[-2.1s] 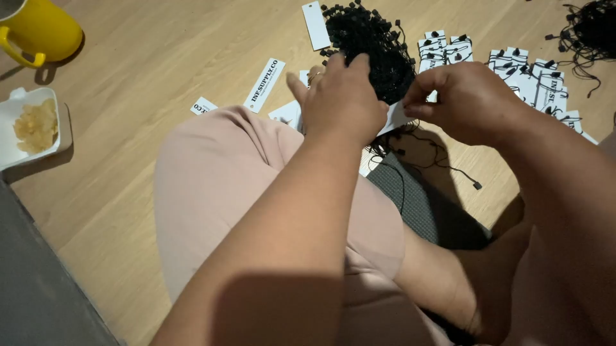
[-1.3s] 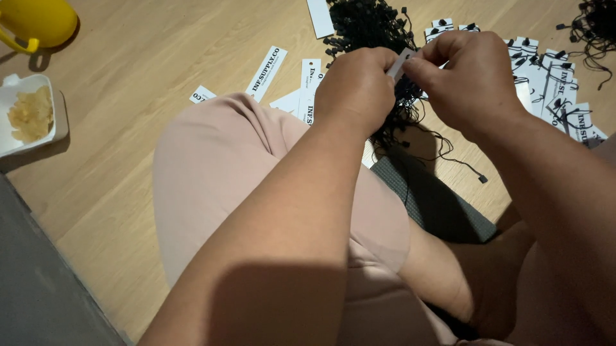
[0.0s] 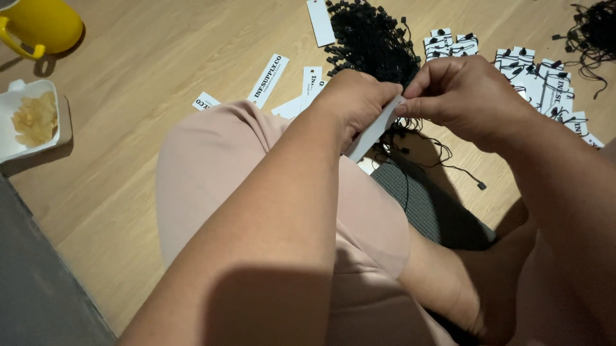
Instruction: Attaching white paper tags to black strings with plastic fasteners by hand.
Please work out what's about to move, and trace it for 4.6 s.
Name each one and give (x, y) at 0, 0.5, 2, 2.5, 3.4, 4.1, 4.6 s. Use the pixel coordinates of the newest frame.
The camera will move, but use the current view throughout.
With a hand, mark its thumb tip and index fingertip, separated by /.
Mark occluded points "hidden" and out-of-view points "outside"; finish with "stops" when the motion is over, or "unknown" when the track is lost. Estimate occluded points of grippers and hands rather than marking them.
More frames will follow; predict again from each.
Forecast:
white paper tag: (376, 129) (378, 127) (390, 96) (383, 82) (394, 71) (381, 78) (402, 72)
black string with plastic fastener: hidden hidden (409, 111) (392, 50) (404, 62) (387, 55) (411, 61)
left hand: (395, 95)/(395, 111) (401, 64)/(397, 82) (403, 72)/(415, 70) (379, 64)/(388, 60) (393, 58)/(396, 93) (381, 64)/(383, 65) (400, 62)/(403, 67)
right hand: (402, 110)/(408, 106) (401, 92)/(403, 99) (408, 63)/(399, 70) (410, 68)/(409, 78) (413, 62)/(409, 77) (403, 75)/(395, 84) (404, 74)/(407, 88)

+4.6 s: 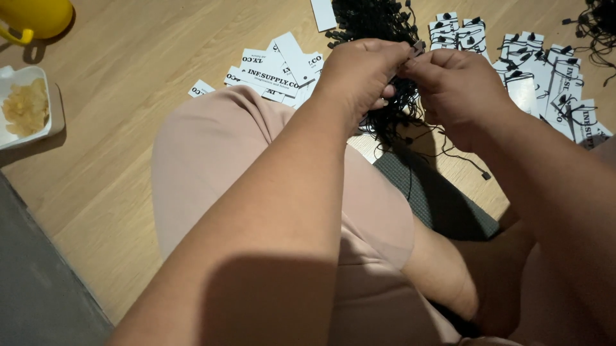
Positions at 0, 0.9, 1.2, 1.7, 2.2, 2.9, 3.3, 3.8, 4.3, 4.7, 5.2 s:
white paper tag: (406, 62) (395, 90) (405, 96) (394, 84) (390, 96) (408, 67) (400, 71) (393, 95) (515, 87) (536, 92) (536, 65)
black string with plastic fastener: (416, 50) (416, 53) (418, 59) (408, 52) (425, 56) (409, 67) (406, 64) (403, 63) (518, 52) (541, 65) (537, 55)
left hand: (405, 50)/(408, 56) (401, 66)/(406, 64) (411, 65)/(402, 62) (393, 64)/(387, 56) (418, 61)/(404, 66) (389, 83)/(400, 83) (403, 86)/(389, 62) (389, 85)/(391, 94) (393, 108)/(389, 115) (393, 108)/(390, 116) (386, 110)/(388, 117)
right hand: (408, 64)/(411, 79) (423, 65)/(422, 74) (415, 64)/(415, 75) (419, 68)/(418, 73) (416, 62)/(414, 69) (407, 82)/(408, 92) (414, 83)/(410, 88) (417, 73)/(418, 80) (536, 57)/(537, 58) (554, 73)/(551, 76) (530, 88)/(533, 81)

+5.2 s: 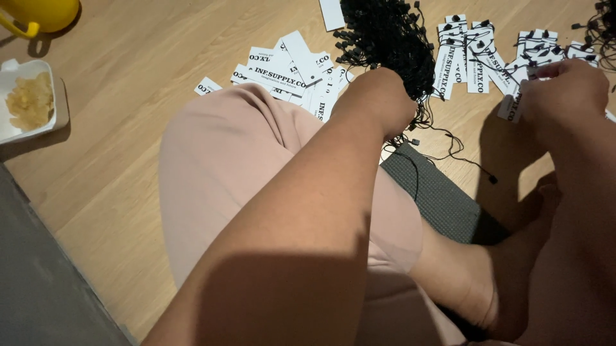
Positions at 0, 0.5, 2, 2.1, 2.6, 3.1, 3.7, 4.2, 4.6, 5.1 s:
white paper tag: (542, 69) (560, 87) stops
black string with plastic fastener: (543, 59) (561, 54) stops
white paper tag: (302, 57) (302, 57) (302, 57) (302, 57) (302, 57) (302, 57) (307, 44) (297, 51) (295, 49) (339, 59)
black string with plastic fastener: hidden hidden (484, 53) (484, 54) (407, 96) (445, 99) (443, 105) (442, 109) (443, 110) (436, 107)
left hand: (391, 112)/(393, 119) (379, 102)/(383, 117) (402, 71)/(409, 79) (401, 75)/(410, 81) (399, 77)/(393, 100) (321, 91)/(313, 47) (345, 102)/(334, 93) (340, 103)/(331, 106) (337, 106)/(321, 103) (338, 69)/(341, 72)
right hand: (534, 92)/(537, 85) (412, 126)/(418, 117) (532, 48)/(523, 49) (523, 55)/(519, 57) (407, 97)/(395, 90) (448, 65)/(448, 67) (433, 77)/(430, 77) (433, 81)/(428, 81) (432, 81)/(428, 81) (429, 78)/(426, 77)

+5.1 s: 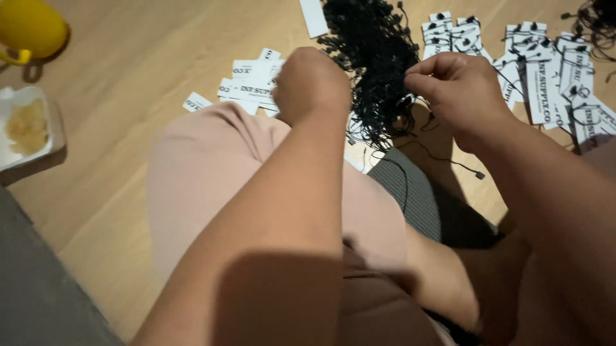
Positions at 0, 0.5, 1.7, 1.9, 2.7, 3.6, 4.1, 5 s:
white paper tag: (314, 74) (369, 87) (362, 129) (373, 115) (355, 130) (362, 127) (366, 126) (359, 96)
black string with plastic fastener: (422, 111) (375, 84) (414, 151) (416, 152) (417, 155) (415, 152) (396, 122) (408, 100)
left hand: (322, 79)/(326, 82) (368, 72)/(352, 61) (365, 73)/(356, 64) (364, 67)/(355, 57) (370, 71)/(373, 74) (365, 81)/(365, 70) (401, 86)/(400, 97) (375, 56)/(379, 67)
right hand: (412, 82)/(409, 82) (386, 92)/(382, 91) (372, 92)/(369, 92) (374, 79)/(372, 88) (374, 83)/(377, 96) (372, 95)/(376, 101) (391, 81)/(393, 82) (431, 114)/(437, 119)

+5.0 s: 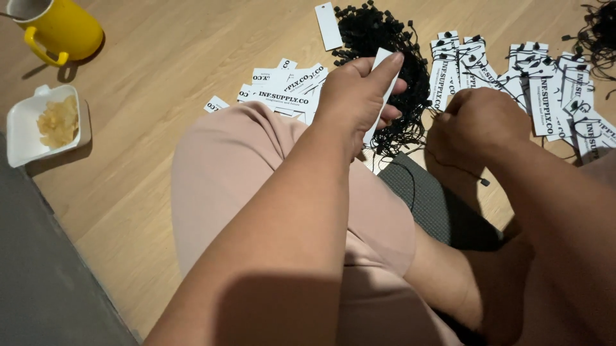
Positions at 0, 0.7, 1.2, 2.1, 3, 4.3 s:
white paper tag: (382, 94) (382, 102) (383, 95) (382, 103) (384, 114) (392, 120)
black string with plastic fastener: (424, 104) (398, 77) (395, 61) (398, 65) (401, 75) (417, 87)
left hand: (395, 59)/(397, 71) (392, 63)/(396, 81) (375, 59)/(390, 71) (400, 74)/(388, 65) (408, 88)/(389, 77) (419, 89)/(404, 85)
right hand: (445, 119)/(451, 124) (401, 79)/(395, 83) (407, 75)/(403, 85) (414, 64)/(417, 81) (406, 85)/(406, 89) (410, 91)/(416, 98)

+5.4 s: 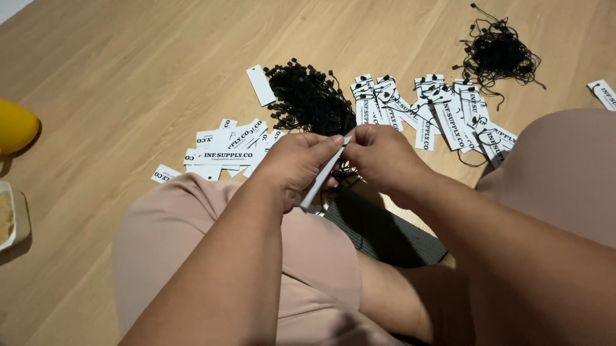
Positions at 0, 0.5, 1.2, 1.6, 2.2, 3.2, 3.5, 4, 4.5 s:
white paper tag: (324, 174) (318, 169) (335, 165) (312, 165) (356, 144) (405, 131) stops
black string with plastic fastener: (345, 144) (330, 142) (336, 135) (322, 135) (361, 117) (418, 114) stops
black string with plastic fastener: hidden hidden hidden hidden hidden hidden hidden (348, 148) (327, 181)
left hand: (342, 142)/(334, 150) (333, 136)/(318, 131) (339, 144)/(331, 142) (326, 142)/(322, 138) (320, 151)/(312, 143) (300, 169)/(290, 164) (287, 162)/(282, 163) (274, 147)/(274, 145) (278, 134)/(243, 108)
right hand: (349, 154)/(343, 163) (337, 152)/(337, 161) (340, 141)/(338, 150) (335, 147)/(338, 154) (380, 128)/(378, 138) (368, 187)/(368, 176) (358, 186)/(362, 187) (350, 146)/(345, 142) (320, 170)/(323, 176)

